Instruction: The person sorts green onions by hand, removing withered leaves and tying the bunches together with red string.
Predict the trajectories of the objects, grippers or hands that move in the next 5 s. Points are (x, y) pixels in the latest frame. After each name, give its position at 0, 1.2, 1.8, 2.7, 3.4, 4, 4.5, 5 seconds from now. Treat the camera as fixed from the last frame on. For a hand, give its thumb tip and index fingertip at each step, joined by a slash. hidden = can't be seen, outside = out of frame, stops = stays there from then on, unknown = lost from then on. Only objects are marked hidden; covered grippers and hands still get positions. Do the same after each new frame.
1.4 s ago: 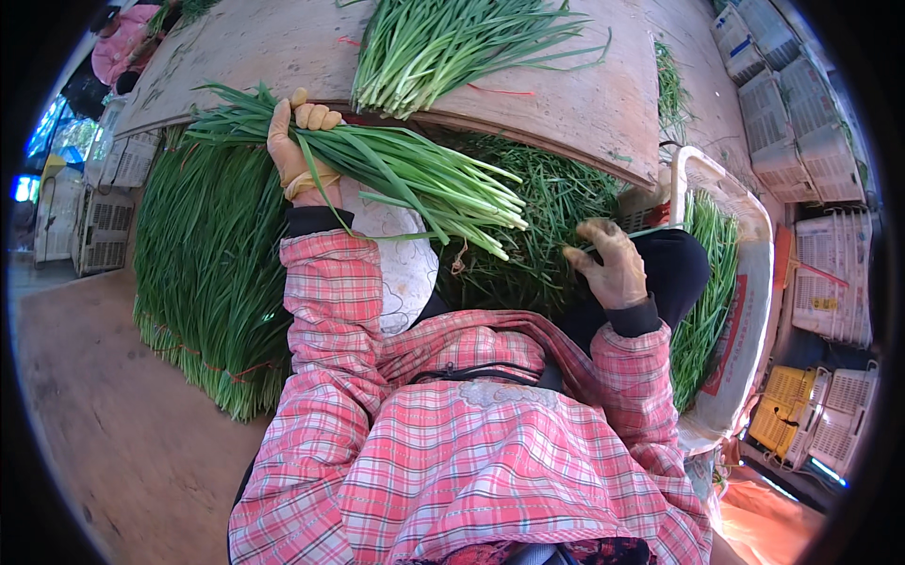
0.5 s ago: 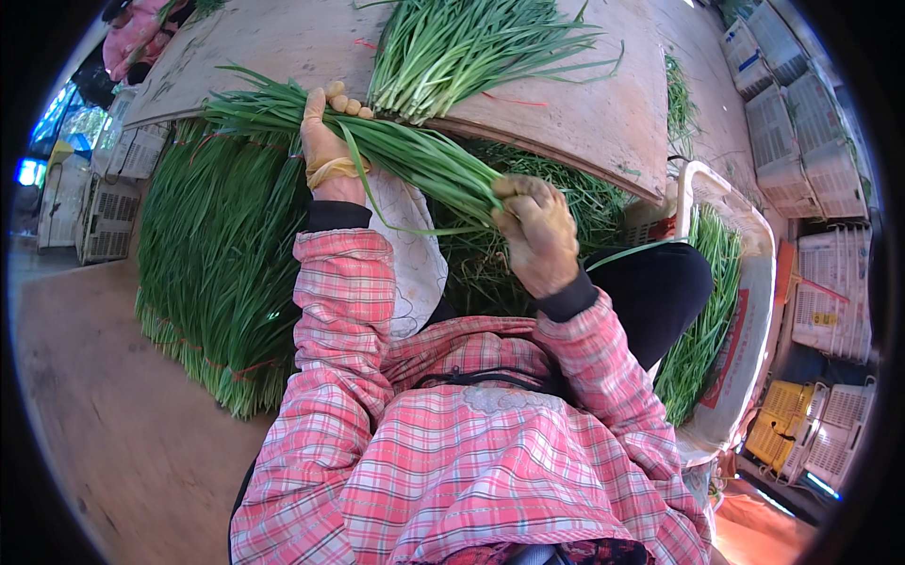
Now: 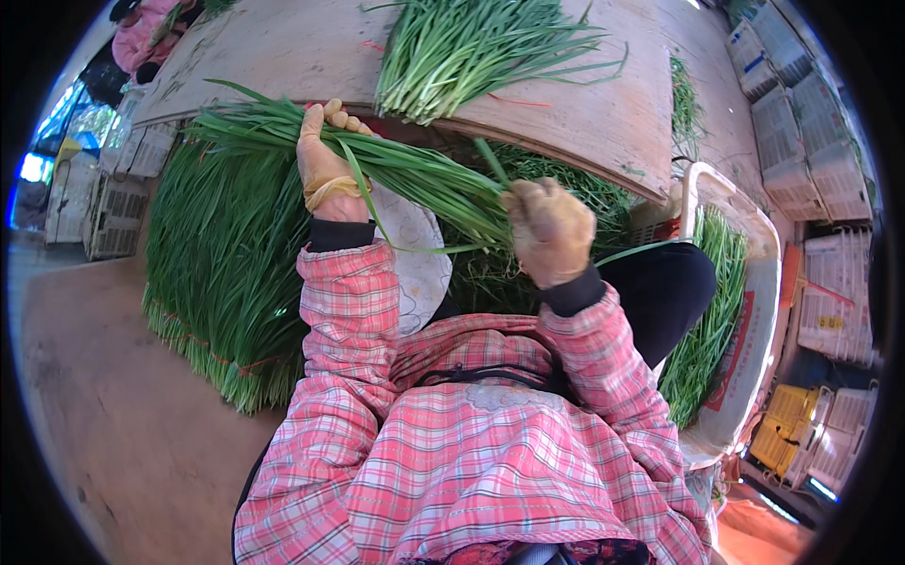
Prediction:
bunch of green onions: (379, 158) (391, 169) (380, 176) (380, 197) (403, 174) (391, 162) (379, 173) (372, 175)
left hand: (316, 105)/(334, 107) (281, 150)/(299, 150) (277, 150)/(295, 147) (275, 156)/(295, 152) (307, 145)/(331, 135) (280, 161)/(303, 148) (278, 167)/(299, 152) (270, 169)/(292, 154)
right hand: (508, 205)/(516, 190) (510, 202)/(494, 206) (527, 208)/(540, 197) (521, 374)/(523, 367) (520, 195)/(526, 172) (480, 183)/(480, 194) (488, 209)/(495, 183) (564, 246)/(578, 245)

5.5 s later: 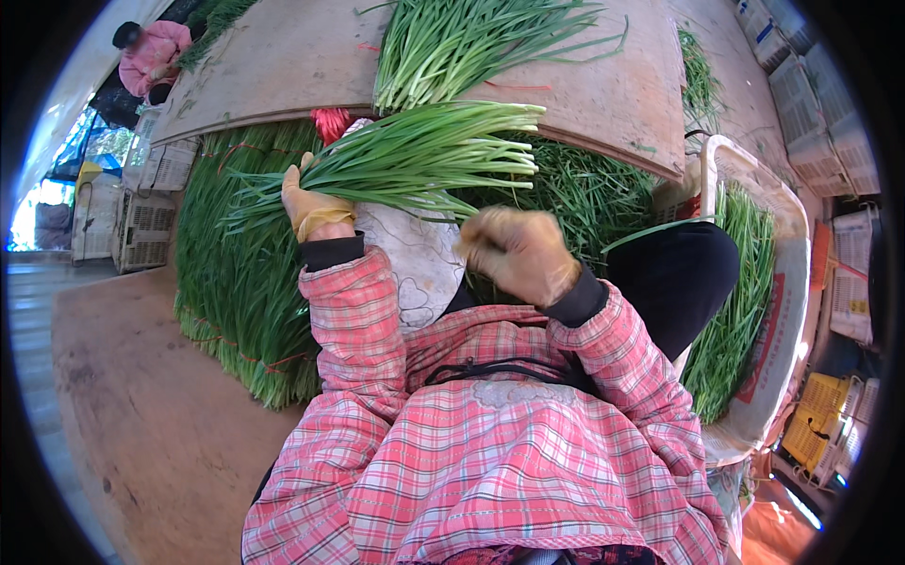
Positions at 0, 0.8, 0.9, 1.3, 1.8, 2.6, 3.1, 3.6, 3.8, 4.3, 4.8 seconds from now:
bunch of green onions: (389, 160) (396, 160) (397, 157) (389, 147) (384, 134) (382, 124) (387, 120) (378, 123) (398, 118) (479, 164) (693, 171)
left hand: (289, 168)/(309, 153) (290, 170)/(307, 154) (292, 169)/(309, 153) (290, 173)/(314, 155) (283, 174)/(311, 155) (291, 176)/(305, 158) (300, 170)/(317, 152) (302, 175)/(316, 158) (311, 162)/(326, 145) (435, 70)/(456, 75) (559, 205)/(552, 141)
right hand: (467, 241)/(473, 224) (533, 199)/(534, 173) (527, 177)/(517, 176) (476, 242)/(474, 211) (464, 271)/(462, 254) (524, 175)/(529, 153) (392, 234)/(389, 203) (512, 236)/(514, 224) (489, 217)/(491, 186) (556, 292)/(503, 228) (640, 254)/(638, 217)

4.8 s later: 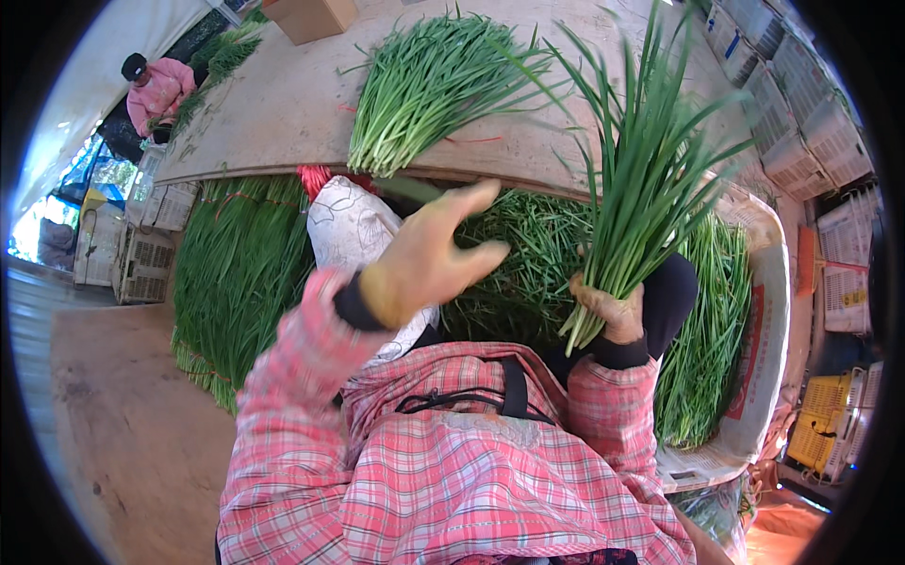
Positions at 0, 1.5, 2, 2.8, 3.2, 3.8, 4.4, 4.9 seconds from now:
bunch of green onions: (636, 198) (525, 210) (491, 208) (471, 215) (471, 214) (468, 206) (477, 211) (483, 225)
left hand: (494, 245)/(489, 189) (492, 311)/(499, 298) (457, 305)/(475, 275) (440, 312)/(448, 294) (406, 303)/(410, 288) (406, 295)/(415, 267) (418, 304)/(434, 271) (425, 306)/(440, 289)
right hand: (588, 284)/(587, 249) (512, 247)/(514, 234) (576, 257)/(570, 256) (529, 241)/(536, 219) (617, 231)/(622, 216) (558, 179)/(560, 159) (566, 185)/(570, 167) (528, 186)/(523, 197)

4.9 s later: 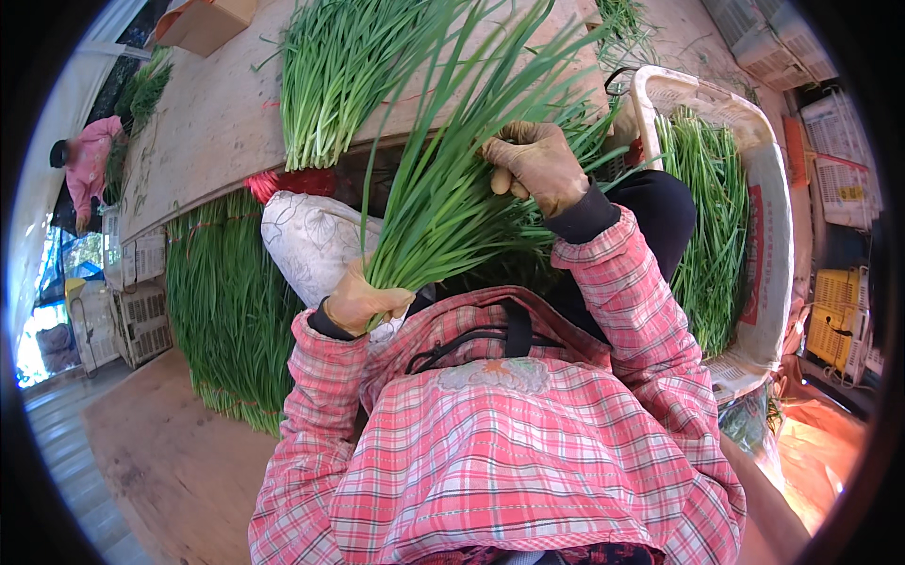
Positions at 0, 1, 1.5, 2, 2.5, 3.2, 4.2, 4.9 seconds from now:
bunch of green onions: (445, 191) (418, 176) (433, 192) (441, 183) (444, 171) (457, 150) (461, 157) (460, 159)
left hand: (408, 294)/(419, 271) (408, 278)/(419, 246) (424, 284)/(426, 259) (432, 278)/(433, 258) (445, 261)/(444, 238) (460, 237)/(451, 206) (464, 254)/(459, 215) (479, 263)/(473, 215)
right hand: (483, 141)/(481, 151) (561, 234)/(554, 211) (442, 157)/(448, 159) (469, 162)/(467, 166) (501, 181)/(501, 173) (663, 119)/(649, 114) (489, 184)/(487, 181) (459, 237)/(460, 213)

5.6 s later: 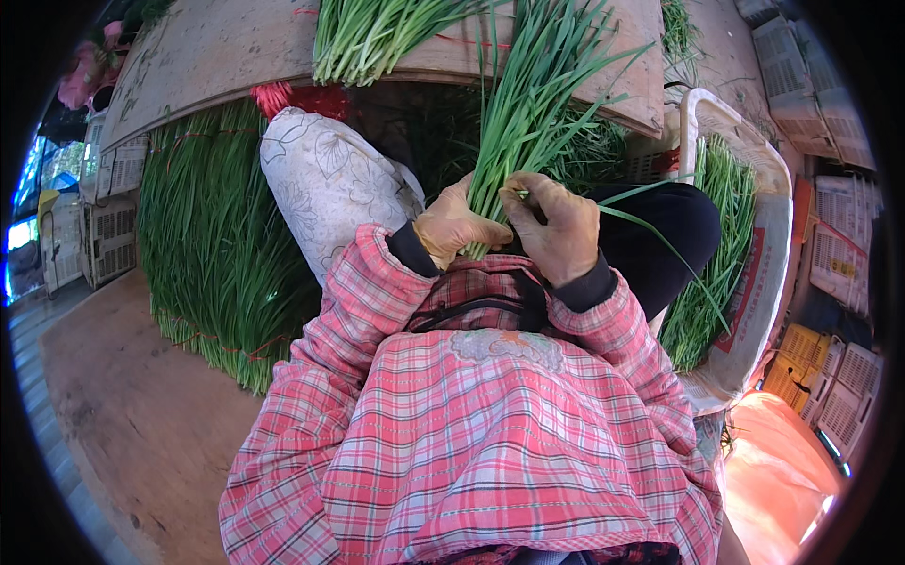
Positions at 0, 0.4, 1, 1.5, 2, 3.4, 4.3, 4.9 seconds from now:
bunch of green onions: (520, 124) (526, 120) (533, 91) (533, 82) (533, 97) (580, 145) outside outside
left hand: (510, 236)/(515, 185) (508, 240)/(515, 182) (529, 240)/(529, 169) (517, 245)/(527, 178) (508, 216)/(517, 188) (520, 252)/(530, 191) (357, 17)/(350, 16) (379, 9)/(324, 8)
right hand: (504, 202)/(511, 177) (503, 208)/(510, 180) (502, 217)/(509, 199) (504, 226)/(512, 216) (515, 251)/(521, 243) (567, 185)/(556, 158) outside (422, 53)/(428, 34)

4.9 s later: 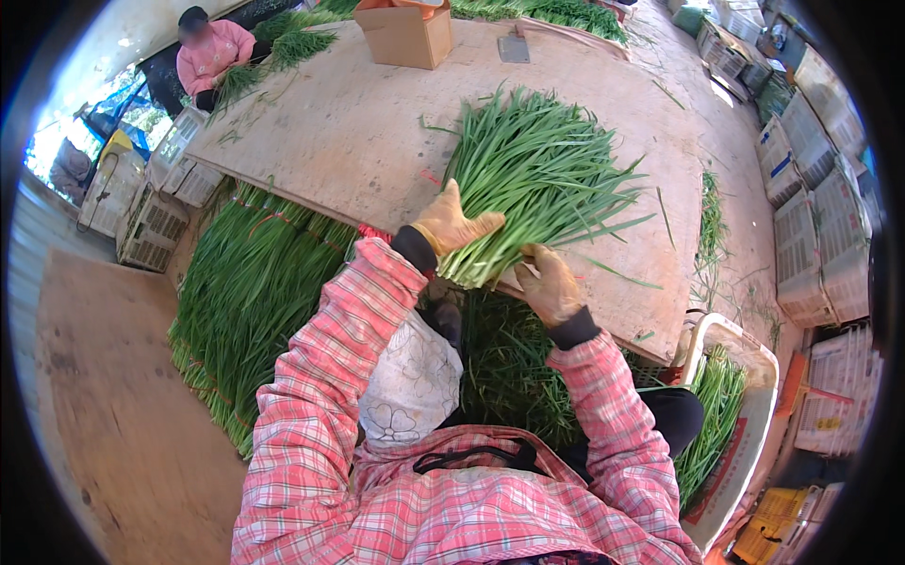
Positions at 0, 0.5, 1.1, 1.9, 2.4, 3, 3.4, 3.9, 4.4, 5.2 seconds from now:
left hand: (501, 224)/(449, 185) (508, 260)/(469, 194) (500, 261)/(482, 190) (497, 261)/(485, 192) (500, 266)/(484, 190) (501, 262)/(483, 188) (504, 264)/(482, 191) (504, 260)/(481, 188) (499, 265)/(478, 190) (506, 264)/(479, 190)
right hand: (517, 269)/(524, 252) (557, 227)/(554, 215) (648, 190)/(649, 183) (601, 166)/(602, 168) (565, 187)/(574, 171) (570, 279)/(574, 266) (576, 276)/(575, 276) (554, 253)/(547, 252) (564, 279)/(568, 270) (561, 264)/(561, 267)

